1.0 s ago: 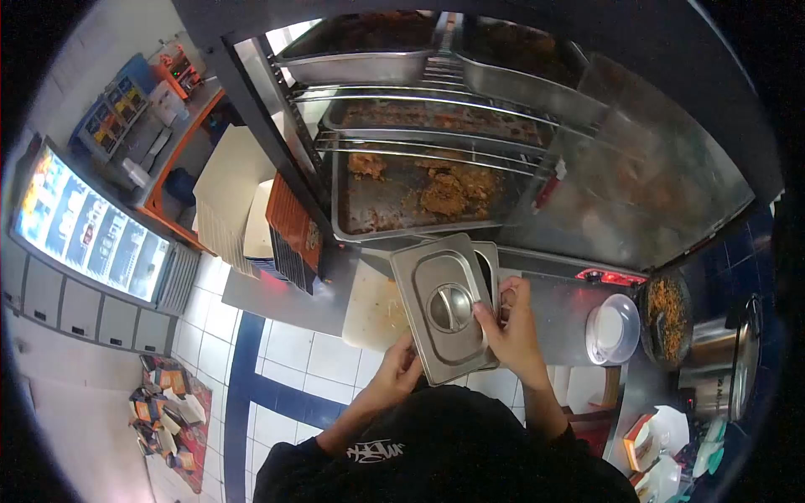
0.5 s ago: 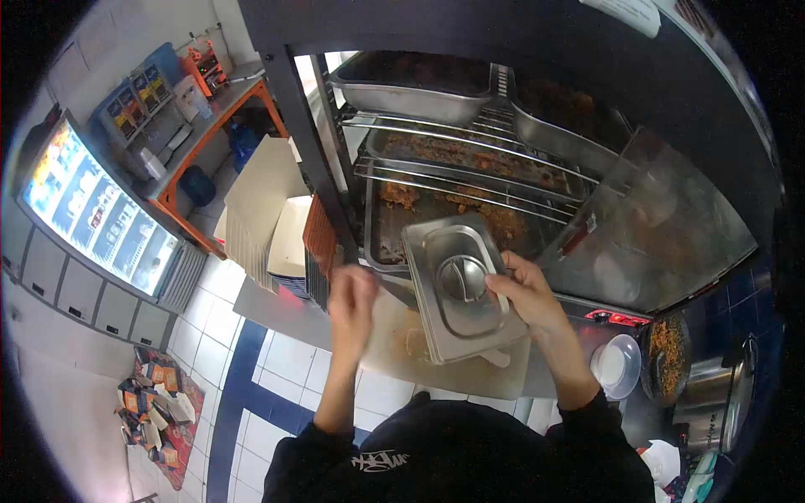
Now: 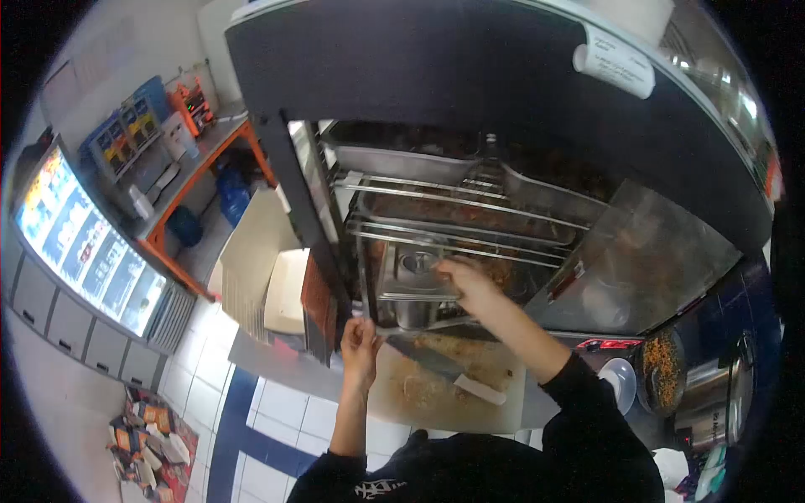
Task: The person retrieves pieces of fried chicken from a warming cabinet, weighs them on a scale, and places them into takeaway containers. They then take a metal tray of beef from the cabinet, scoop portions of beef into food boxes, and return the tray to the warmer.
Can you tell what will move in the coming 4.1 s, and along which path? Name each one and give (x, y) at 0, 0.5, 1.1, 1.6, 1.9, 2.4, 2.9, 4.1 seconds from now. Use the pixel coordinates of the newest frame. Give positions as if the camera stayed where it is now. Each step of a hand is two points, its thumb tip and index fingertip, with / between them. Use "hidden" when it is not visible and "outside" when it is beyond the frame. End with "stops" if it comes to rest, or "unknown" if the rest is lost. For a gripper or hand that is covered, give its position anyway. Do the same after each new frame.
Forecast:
sliding glass cabinet door: (639, 267) (639, 267) (552, 271) (679, 410) (679, 410) hidden hidden hidden
white paper order slip: (615, 63) (615, 63) (605, 57) (588, 497) outside outside stops
takeaway box with rice and dark beef: (670, 468) (670, 468) (670, 468) (670, 468) (670, 468) (649, 477) hidden hidden
left hand: (370, 321)/(367, 319) (394, 272)/(387, 267) (629, 91)/(572, 23) outside/(636, 489) outside outside/(661, 498) outside unknown
right hand: (437, 258)/(438, 260) (539, 299)/(568, 283) (468, 374)/(468, 335) outside unknown

